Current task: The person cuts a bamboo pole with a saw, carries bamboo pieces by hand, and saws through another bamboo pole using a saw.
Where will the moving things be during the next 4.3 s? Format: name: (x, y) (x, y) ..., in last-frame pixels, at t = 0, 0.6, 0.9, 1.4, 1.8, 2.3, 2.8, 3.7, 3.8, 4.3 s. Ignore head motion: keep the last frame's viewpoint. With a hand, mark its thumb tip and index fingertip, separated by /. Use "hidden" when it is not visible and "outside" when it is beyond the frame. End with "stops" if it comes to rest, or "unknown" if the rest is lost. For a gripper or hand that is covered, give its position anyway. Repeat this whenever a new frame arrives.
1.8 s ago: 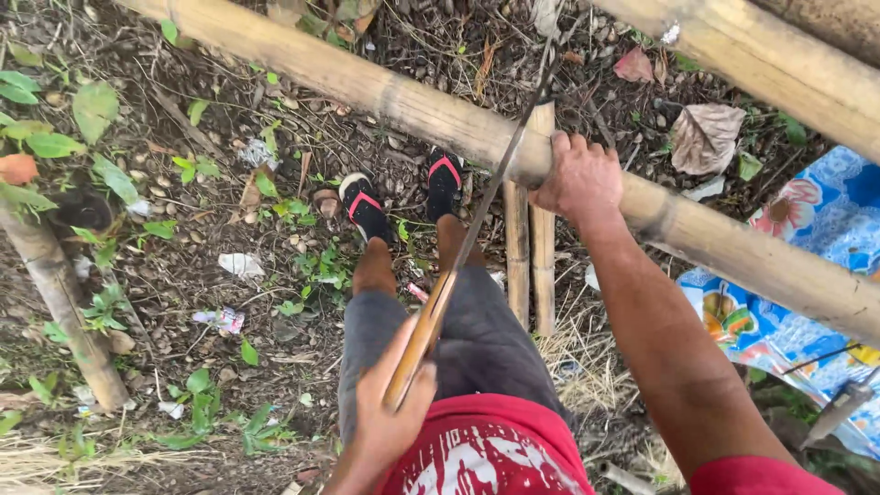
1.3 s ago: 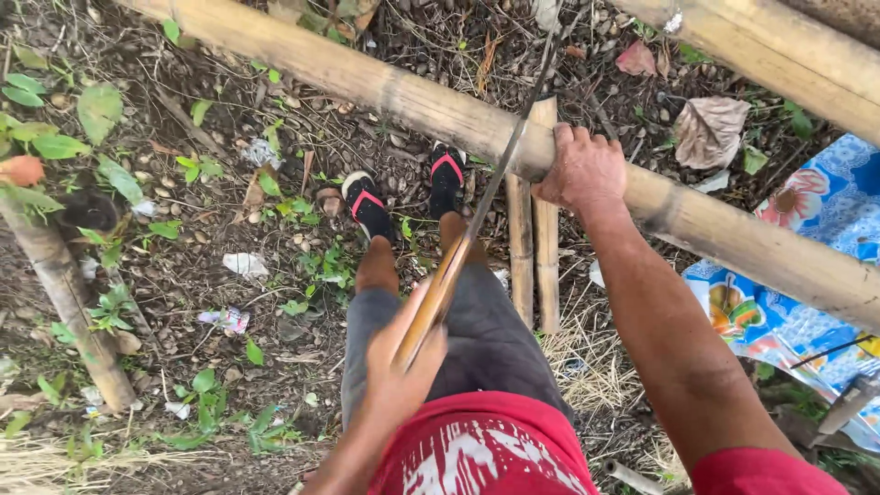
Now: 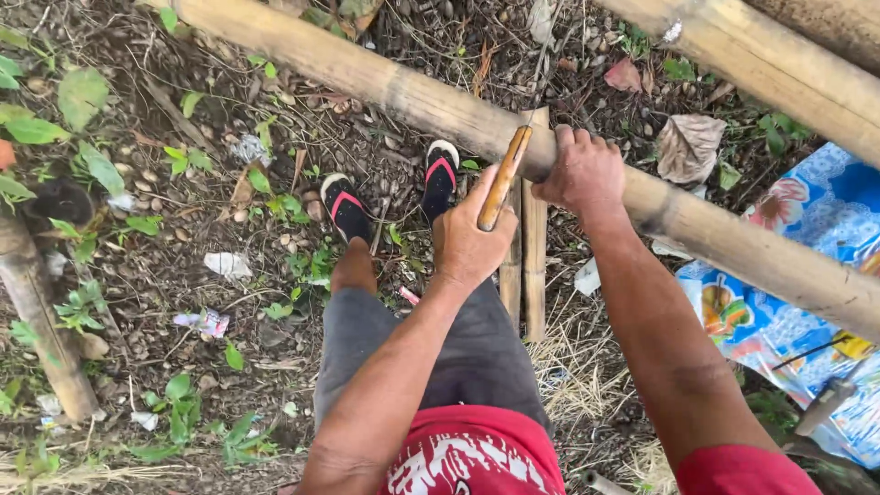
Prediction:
hand saw with wooden handle: (527, 127) (464, 251) (508, 154) (482, 225) (480, 236) (441, 222) (390, 197) (448, 275) (433, 289) (492, 174)
left hand: (509, 209)/(492, 160) (442, 347)/(426, 300) (485, 254)/(470, 212) (461, 312)/(446, 262) (459, 328)/(444, 280) (420, 329)/(398, 279) (373, 297)/(348, 250) (415, 377)/(401, 327) (400, 391)/(388, 341) (460, 269)/(449, 226)

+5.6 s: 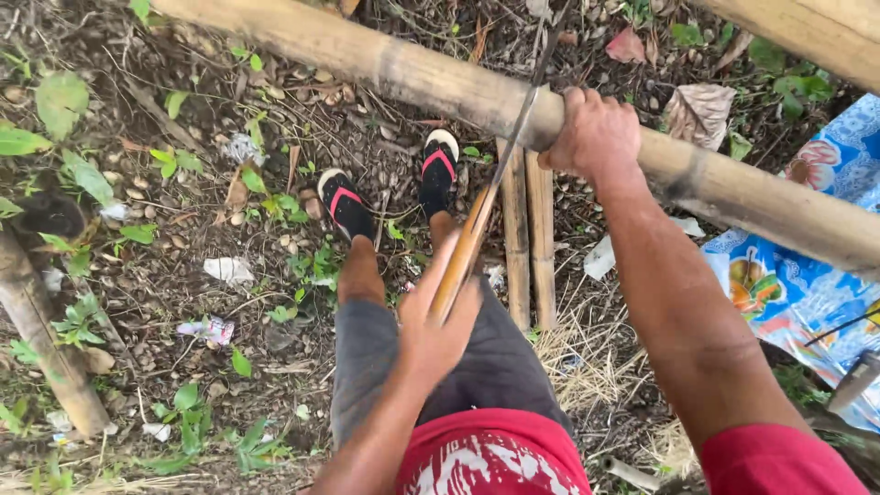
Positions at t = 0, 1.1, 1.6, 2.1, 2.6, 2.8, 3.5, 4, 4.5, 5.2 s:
hand saw with wooden handle: (496, 177) (464, 267) (513, 161) (540, 109) (472, 269) (461, 296) (534, 98) (520, 113) (485, 227) (466, 272)
long bamboo pole: (533, 115) (527, 137) (530, 135) (538, 141) (528, 141) (528, 136) stops
left hand: (468, 290)/(450, 238) (438, 373)/(422, 318) (482, 273)/(465, 220) (514, 208)/(497, 157) (445, 388)/(423, 333) (435, 422)/(414, 366) (514, 199)/(492, 148) (499, 236)/(480, 193) (467, 314)/(452, 265) (446, 366)/(431, 313)
right hand: (547, 164)/(576, 107) (530, 185)/(568, 134) (539, 182)/(573, 136) (537, 185)/(572, 134) (533, 188)/(571, 136) (535, 183)/(572, 130) stops

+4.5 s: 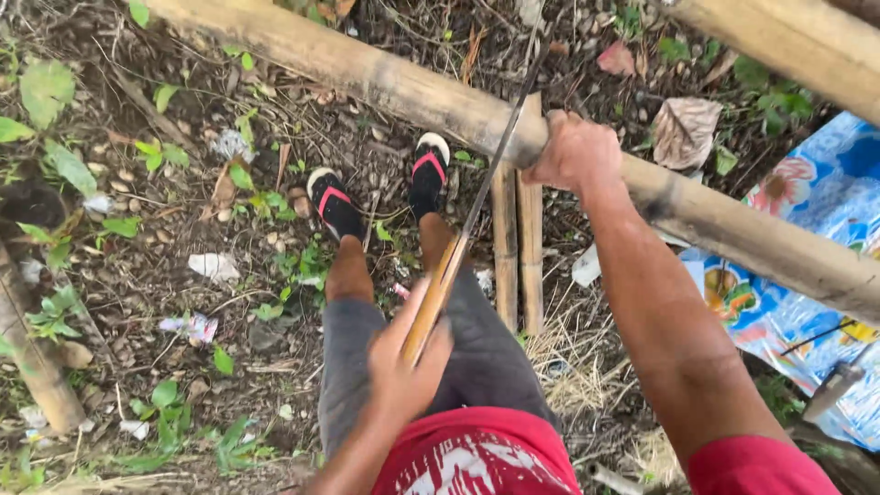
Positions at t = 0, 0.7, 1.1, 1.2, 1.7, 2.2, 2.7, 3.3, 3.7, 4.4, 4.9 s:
hand saw with wooden handle: (467, 227) (447, 271) (511, 129) (479, 198) (520, 106) (501, 135) (451, 241) (449, 237) (501, 121) (440, 240) (475, 147)
left hand: (447, 313)/(434, 264) (425, 364)/(411, 311) (485, 235)/(470, 183) (454, 303)/(436, 251) (498, 200)/(483, 148) (474, 241)/(463, 189) (421, 334)/(407, 283) (420, 338)/(409, 284) (482, 224)/(467, 174) (420, 340)/(407, 283) (456, 241)/(438, 193)
right hand: (524, 183)/(562, 135) (520, 184)/(562, 134) (527, 184)/(560, 128) (525, 182)/(559, 134) (522, 187)/(557, 139) (523, 177)/(557, 122) (527, 179)/(556, 135) (529, 181)/(556, 134) (526, 186)/(557, 121) (527, 168)/(559, 106) (526, 177)/(559, 106)

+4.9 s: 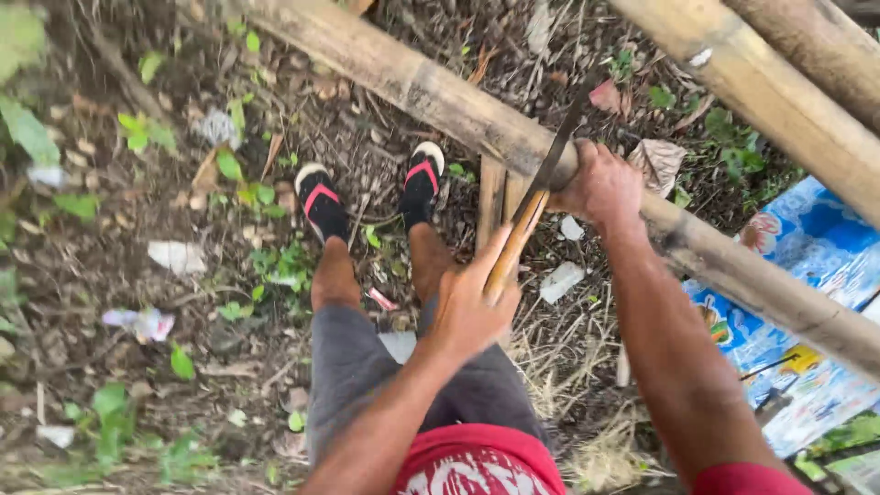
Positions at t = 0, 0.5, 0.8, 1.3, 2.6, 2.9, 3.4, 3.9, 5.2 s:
hand saw with wooden handle: (542, 180) (493, 236) (497, 280) (574, 134) (556, 148) (516, 232) (514, 262) (562, 147) (486, 294)
left hand: (507, 265)/(503, 220) (459, 358)/(449, 302) (463, 400)/(452, 343) (549, 209)/(539, 159) (528, 246)/(517, 191) (481, 342)/(473, 288) (476, 368)/(464, 312) (523, 247)/(523, 200) (450, 408)/(437, 350)
right hand: (547, 201)/(585, 139) (547, 195)/(586, 157) (553, 195)/(583, 145) (546, 212)/(577, 156) (542, 199)/(577, 146) (549, 193)/(574, 144) (556, 197)/(579, 146) (547, 207)/(578, 155) (546, 200)/(577, 160)

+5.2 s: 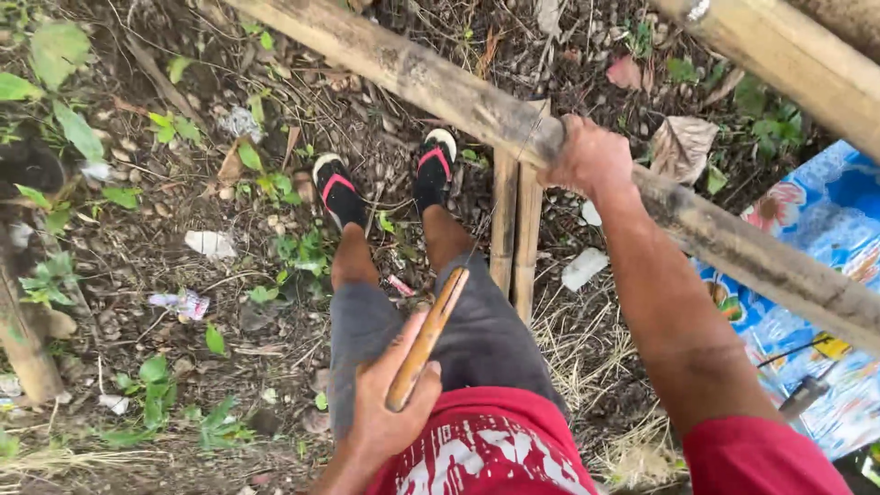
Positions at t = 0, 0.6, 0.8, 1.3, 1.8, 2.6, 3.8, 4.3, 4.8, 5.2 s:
hand saw with wooden handle: (466, 261) (500, 202) (532, 134) (530, 122) (506, 187) (465, 264) (464, 371) (463, 392) (472, 359) (480, 389)
long bamboo pole: (538, 139) (539, 136) (540, 132) (541, 128) (539, 143) (543, 135) (515, 243) (510, 259) (504, 227) (512, 294)
left hand: (428, 369)/(418, 315) (471, 296)/(460, 241) (500, 228)/(495, 177) (494, 233)/(488, 186) (477, 269)/(469, 220) (429, 358)/(421, 303) (444, 477)/(428, 423) (454, 480)/(437, 439) (473, 448)/(454, 414) (473, 467)/(453, 434)
right hand: (544, 178)/(576, 136) (547, 177)/(573, 131) (546, 177)/(572, 123) (544, 177)/(572, 130) (548, 181)/(568, 135) (553, 176)/(572, 129) (536, 273)/(543, 218) (529, 287)/(538, 235) (530, 271)/(544, 222) (531, 321)/(538, 275)

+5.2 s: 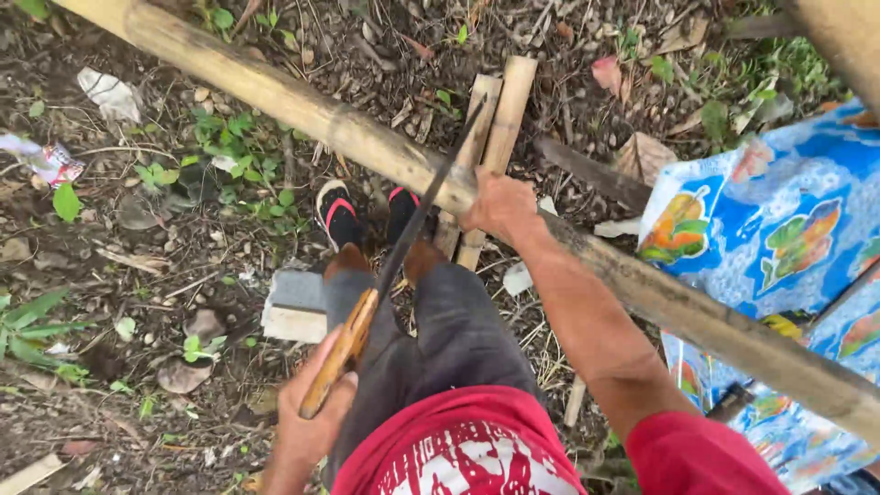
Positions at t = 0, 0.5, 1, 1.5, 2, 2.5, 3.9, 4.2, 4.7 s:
hand saw with wooden handle: (385, 278) (372, 339) (369, 386) (379, 374) (370, 370) (383, 382) (383, 299) (387, 369) (388, 367)
long bamboo pole: (451, 188) (446, 223) (424, 266) (416, 270) (420, 265) (422, 269) (420, 255) stops
left hand: (350, 372)/(336, 327) (338, 447)/(328, 394) (353, 491)/(342, 441) (385, 452)/(364, 418) (377, 443)/(359, 410) (390, 458)/(370, 423) (407, 372)/(381, 346) (397, 442)/(375, 411) (397, 437)/(374, 408)
right hand: (466, 223)/(485, 175) (467, 263)/(480, 211) (453, 290)/(453, 245) (438, 295)/(439, 244) (447, 297)/(445, 243) (451, 298)/(447, 249) (449, 280)/(439, 233) stops

